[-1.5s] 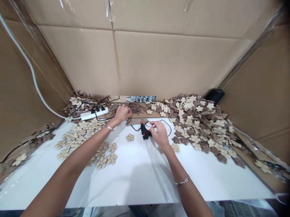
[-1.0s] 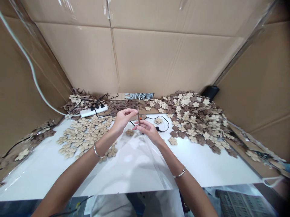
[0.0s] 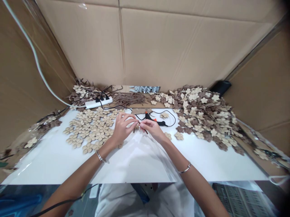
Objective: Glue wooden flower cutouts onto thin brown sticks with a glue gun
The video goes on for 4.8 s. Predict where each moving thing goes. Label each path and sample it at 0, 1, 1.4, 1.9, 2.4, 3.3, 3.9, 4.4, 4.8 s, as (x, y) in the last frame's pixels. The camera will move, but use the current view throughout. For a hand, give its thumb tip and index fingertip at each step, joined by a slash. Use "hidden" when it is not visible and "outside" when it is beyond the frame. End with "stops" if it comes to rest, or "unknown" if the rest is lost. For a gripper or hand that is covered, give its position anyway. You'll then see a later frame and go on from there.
pair of thin brown sticks: (143, 127) (139, 129) (138, 132) (133, 124) (132, 124) (132, 123) (135, 129) (136, 131) (137, 133)
left hand: (137, 123)/(139, 122) (136, 121)/(136, 125) (136, 122)/(136, 125) (131, 117)/(131, 120) (129, 117)/(130, 120) (129, 116)/(130, 119) (132, 119)/(133, 123) (134, 121)/(135, 124) (135, 123)/(134, 126)
right hand: (141, 124)/(140, 126) (140, 125)/(140, 126) (139, 125)/(136, 127) (137, 126)/(134, 130) (137, 126)/(134, 130) (136, 127)/(133, 131) (137, 125)/(135, 125) (136, 125)/(134, 128) (136, 126)/(134, 129)

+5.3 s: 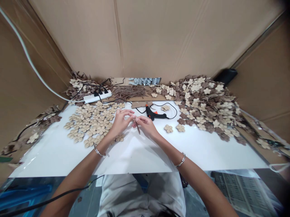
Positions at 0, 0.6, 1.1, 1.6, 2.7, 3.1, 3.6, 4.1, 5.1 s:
pair of thin brown sticks: (138, 127) (138, 120) hidden hidden hidden hidden hidden (141, 123) (141, 122)
light wooden flower cutout: (135, 125) (134, 120) (133, 120) (133, 120) (133, 120) (133, 120) (133, 120) (136, 119) (137, 113)
right hand: (137, 119)/(135, 122) (136, 119)/(138, 122) (137, 120)/(137, 122) (137, 119)/(136, 122) (136, 119)/(138, 124) (140, 122)/(136, 118) (142, 121)/(137, 119) (140, 118)/(138, 115) (141, 114)/(141, 113)

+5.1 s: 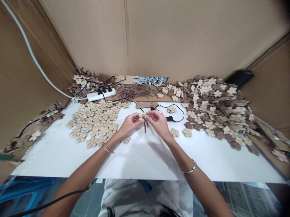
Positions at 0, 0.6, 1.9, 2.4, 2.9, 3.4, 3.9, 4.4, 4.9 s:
right hand: (146, 116)/(146, 115) (145, 119)/(145, 117) (146, 120)/(146, 118) (146, 119)/(146, 118) (146, 119)/(145, 118) (145, 118)/(145, 117) (143, 121)/(143, 120) (144, 121)/(145, 122) (147, 122)/(147, 123)

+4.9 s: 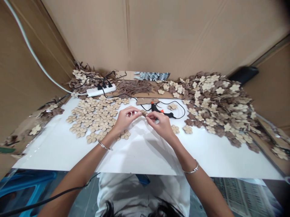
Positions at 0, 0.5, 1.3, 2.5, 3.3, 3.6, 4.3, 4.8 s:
pair of thin brown sticks: (146, 117) (146, 113) (149, 117) (151, 126) (151, 127) (149, 128) (151, 127) (150, 124)
light wooden flower cutout: (143, 113) (143, 111) (146, 114) (146, 118) stops
left hand: (142, 113)/(142, 113) (142, 113)/(144, 111) (145, 116)/(146, 116) (146, 116)/(143, 119) stops
right hand: (147, 118)/(147, 119) (146, 119)/(145, 120) (148, 116)/(148, 116) (147, 118)/(146, 119) (147, 117)/(146, 119) (146, 119)/(146, 120) (148, 116)/(147, 122) (152, 115)/(150, 115)

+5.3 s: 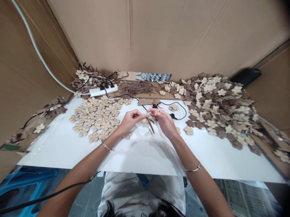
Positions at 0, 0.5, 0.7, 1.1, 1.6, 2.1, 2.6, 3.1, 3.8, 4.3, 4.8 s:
pair of thin brown sticks: (151, 125) (151, 125) (151, 125) (151, 124) (151, 125) (150, 124) (142, 115) (130, 104) (115, 102) (143, 116) (144, 124)
light wooden flower cutout: (146, 118) (147, 118) (147, 118) (147, 118) (147, 118) (147, 118) (138, 109) (125, 99) (113, 98) (141, 110) (144, 119)
left hand: (146, 116)/(143, 119) (147, 115)/(143, 119) (147, 116)/(144, 119) (147, 116)/(144, 119) (147, 117)/(144, 119) (147, 116)/(143, 119) (138, 108)/(135, 113) (122, 98)/(121, 103) (111, 94)/(111, 100) (139, 110)/(137, 112) (145, 116)/(146, 111)
right hand: (156, 113)/(155, 117) (158, 110)/(153, 117) (157, 112)/(153, 116) (159, 111)/(158, 118) (156, 112)/(154, 118) (153, 115)/(152, 116) (158, 112)/(156, 116) (156, 111)/(157, 116) (178, 103)/(177, 105) (161, 108)/(156, 112) (155, 112)/(149, 115)

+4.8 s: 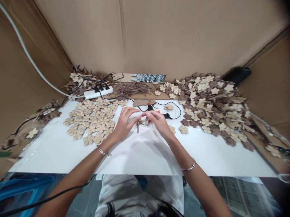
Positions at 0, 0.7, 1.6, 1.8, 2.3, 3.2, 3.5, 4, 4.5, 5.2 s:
pair of thin brown sticks: (139, 125) (138, 127) (139, 125) (139, 125) (139, 125) (141, 116) (142, 115) (141, 115) (137, 113) (135, 115)
light wooden flower cutout: (138, 120) (138, 121) (137, 120) (137, 120) (138, 120) (138, 114) (139, 113) (138, 112) (132, 108) (129, 109)
left hand: (139, 117)/(140, 112) (139, 118)/(139, 118) (120, 109)/(123, 109) (122, 108)/(123, 109) (136, 118)/(137, 117) (137, 116)/(135, 116) (137, 116)/(135, 116) (136, 115)/(132, 114) (131, 109)/(129, 105) (131, 110)/(126, 105)
right hand: (148, 113)/(143, 116) (142, 118)/(141, 119) (158, 108)/(157, 113) (157, 111)/(156, 111) (152, 112)/(151, 115) (142, 121)/(140, 122) (141, 121)/(139, 122) (139, 124)/(138, 125) (136, 132)/(141, 135) (138, 130)/(144, 134)

